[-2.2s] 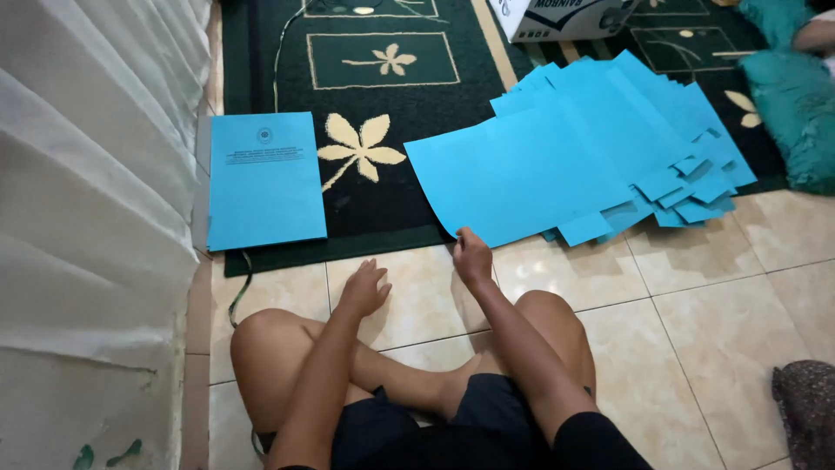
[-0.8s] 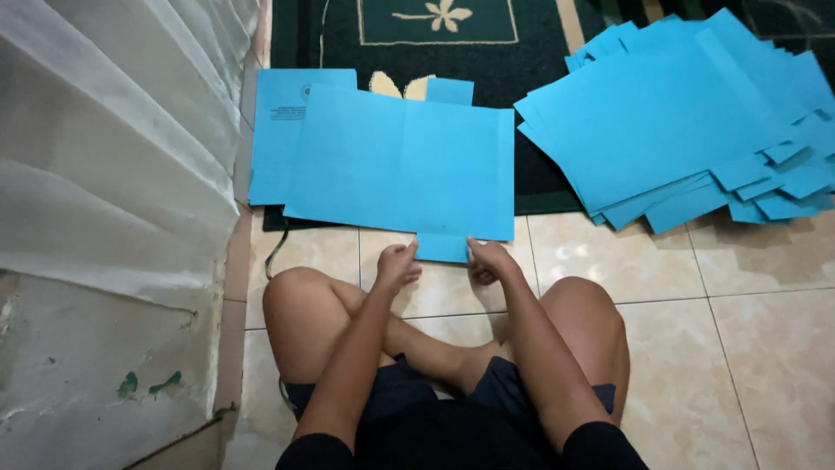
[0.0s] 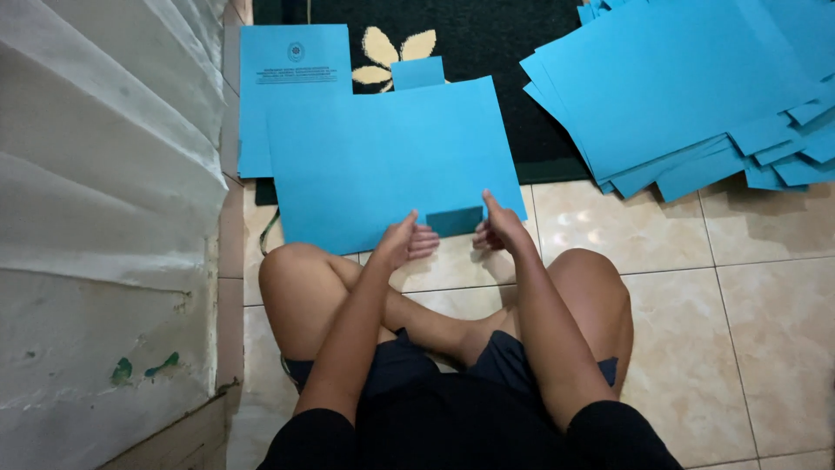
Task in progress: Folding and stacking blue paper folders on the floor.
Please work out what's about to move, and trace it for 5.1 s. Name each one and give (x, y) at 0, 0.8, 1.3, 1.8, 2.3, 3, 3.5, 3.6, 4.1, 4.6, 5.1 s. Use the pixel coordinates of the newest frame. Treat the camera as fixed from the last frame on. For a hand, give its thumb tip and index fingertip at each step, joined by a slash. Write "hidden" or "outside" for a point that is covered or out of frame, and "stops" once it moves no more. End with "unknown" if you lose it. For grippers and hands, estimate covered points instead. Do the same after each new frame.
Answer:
blue paper folder: (391, 163) (387, 152) (384, 155) (375, 168) (373, 172) (369, 185) (377, 177) (376, 176) (372, 175) (372, 180) (367, 185)
left hand: (413, 208)/(428, 228) (441, 245)/(433, 219) (442, 250)/(434, 221) (431, 256)/(423, 241) (484, 231)/(481, 208) (489, 140)/(471, 117) (477, 180)/(465, 160) (469, 199)/(456, 178) (447, 238)/(441, 205) (443, 242)/(438, 207) (441, 242)/(434, 208)
right hand: (483, 193)/(477, 229) (451, 222)/(470, 200) (467, 209)/(492, 195) (477, 207)/(480, 224) (468, 229)/(479, 203) (477, 233)/(484, 210) (478, 226)/(484, 203) (476, 225)/(483, 202) (469, 226)/(482, 207) (452, 155)/(469, 141) (446, 138)/(460, 120)

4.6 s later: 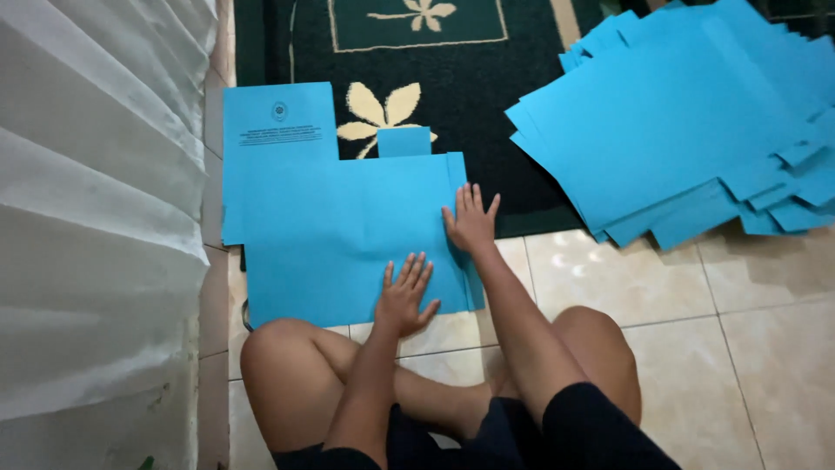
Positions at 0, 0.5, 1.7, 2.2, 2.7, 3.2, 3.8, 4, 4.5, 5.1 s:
blue paper folder: (361, 239) (356, 243) (364, 247) (367, 245) (365, 244) (366, 243) (369, 247) (372, 241) (376, 235) (435, 241)
left hand: (438, 303)/(431, 266) (435, 303)/(427, 266) (408, 256)/(392, 228) (409, 253)/(394, 225) (410, 254)/(395, 226) (427, 222)/(417, 207) (384, 204)/(367, 183) (338, 237)/(298, 218) (297, 242)/(247, 225) (421, 311)/(411, 279)
right hand: (444, 209)/(460, 191) (437, 189)/(450, 168) (438, 188)/(452, 169) (429, 164)/(437, 173) (375, 192)/(387, 167) (419, 209)/(436, 177) (417, 208)/(438, 180) (419, 202)/(441, 177) (482, 241)/(490, 218) (503, 244)/(499, 237)

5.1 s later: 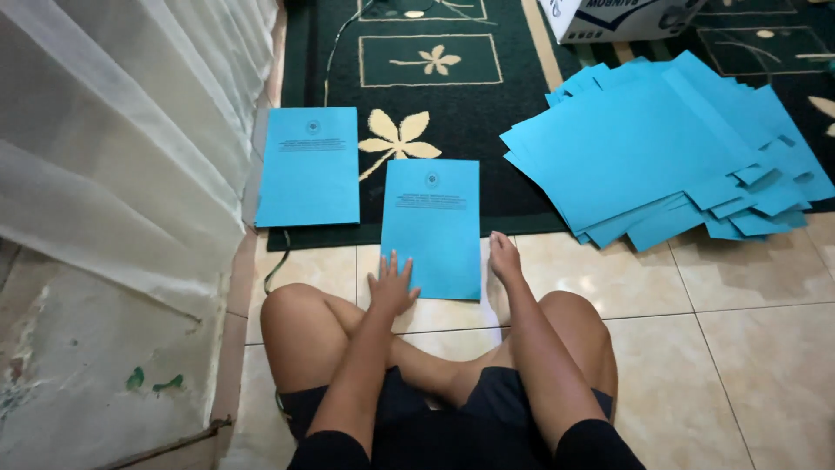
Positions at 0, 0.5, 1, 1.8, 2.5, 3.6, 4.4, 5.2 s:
blue paper folder: (432, 227) (427, 218) (424, 208) (421, 206) (426, 207) (433, 210) (435, 224) (445, 216)
left hand: (417, 288)/(409, 262) (418, 256)/(405, 233) (421, 255)/(405, 225) (419, 255)/(403, 226) (417, 253)/(402, 225) (425, 218)/(394, 193) (425, 296)/(398, 264) (435, 272)/(421, 253)
right hand: (492, 236)/(490, 233) (448, 255)/(464, 232) (443, 199)/(465, 181) (447, 197)/(463, 179) (421, 276)/(440, 250) (420, 282)/(442, 254) (448, 269)/(462, 253) (471, 269)/(484, 262)

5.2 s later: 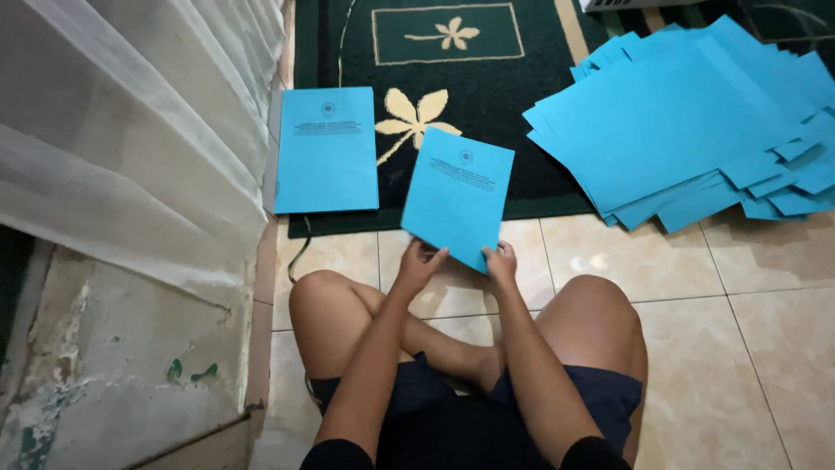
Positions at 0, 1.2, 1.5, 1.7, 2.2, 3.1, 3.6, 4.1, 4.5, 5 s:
blue paper folder: (458, 196) (322, 150) (317, 145) (311, 144) (319, 141) stops
blue paper folder: (665, 125) (665, 125) (665, 125) (665, 125) (665, 125) (622, 133) (570, 160) (543, 174) (488, 199) (424, 212)
left hand: (448, 253)/(433, 235) (352, 199)/(336, 210) (346, 196)/(338, 203) (346, 203)/(323, 211) (413, 215)/(403, 213) (445, 247)/(441, 238) (442, 246)/(436, 239) (441, 242)/(432, 236) (412, 235)/(379, 229) (334, 235)/(298, 217)
right hand: (483, 250)/(496, 243) (464, 234)/(456, 243) (454, 238)/(449, 243) (445, 234)/(443, 239) (539, 206)/(558, 186) (533, 219)/(551, 216) (470, 237)/(508, 207) (465, 252)/(473, 229) (436, 284)/(431, 258) (482, 249)/(503, 234)

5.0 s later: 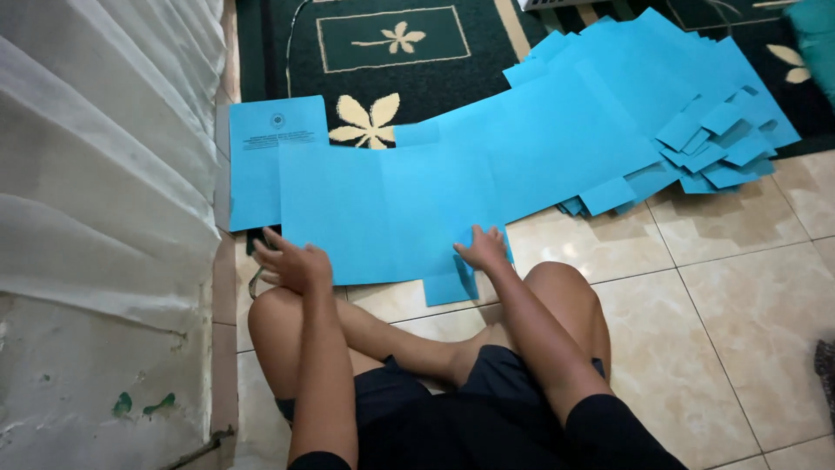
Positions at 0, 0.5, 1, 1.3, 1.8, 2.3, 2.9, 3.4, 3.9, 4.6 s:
blue paper folder: (394, 214) (379, 204) (373, 197) (371, 194) (363, 211) (370, 202) (369, 203) (368, 190) (355, 182) (358, 197)
left hand: (304, 245)/(265, 230) (430, 311)/(432, 261) (424, 266)/(417, 237) (422, 267)/(436, 246) (444, 279)/(435, 247) (449, 285)/(438, 259) (454, 286)/(440, 262) (436, 262)/(426, 238) (438, 266)/(425, 238) (445, 266)/(431, 239)
right hand: (454, 246)/(474, 230) (459, 225)/(472, 209) (476, 209)/(490, 202) (464, 215)/(470, 211) (463, 227)/(466, 220) (463, 238)/(463, 222) (460, 236)/(462, 222) (453, 232)/(465, 222) (425, 178)/(441, 159) (444, 230)/(463, 213)

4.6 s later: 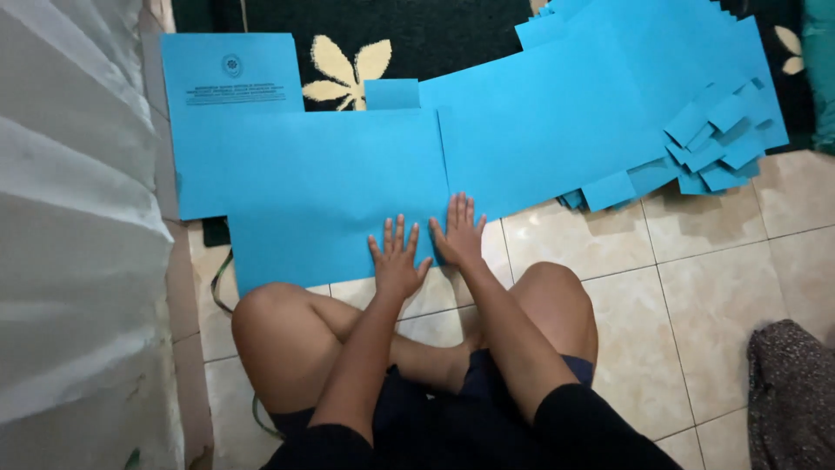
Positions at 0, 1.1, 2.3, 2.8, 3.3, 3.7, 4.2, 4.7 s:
blue paper folder: (339, 198) (340, 209) (344, 208) (356, 216) (422, 198) (419, 200) (415, 196) (411, 197)
left hand: (430, 260)/(416, 227) (377, 115)/(354, 105) (326, 184)/(294, 161) (259, 213)/(201, 188) (470, 205)/(458, 182) (413, 273)/(413, 243) (419, 272)/(412, 238) (396, 167)/(378, 138)
right hand: (431, 220)/(453, 197) (426, 253)/(456, 226) (428, 255)/(457, 230) (435, 263)/(465, 239) (443, 264)/(466, 237) (453, 268)/(461, 241) (422, 252)/(451, 229) (409, 253)/(444, 226)

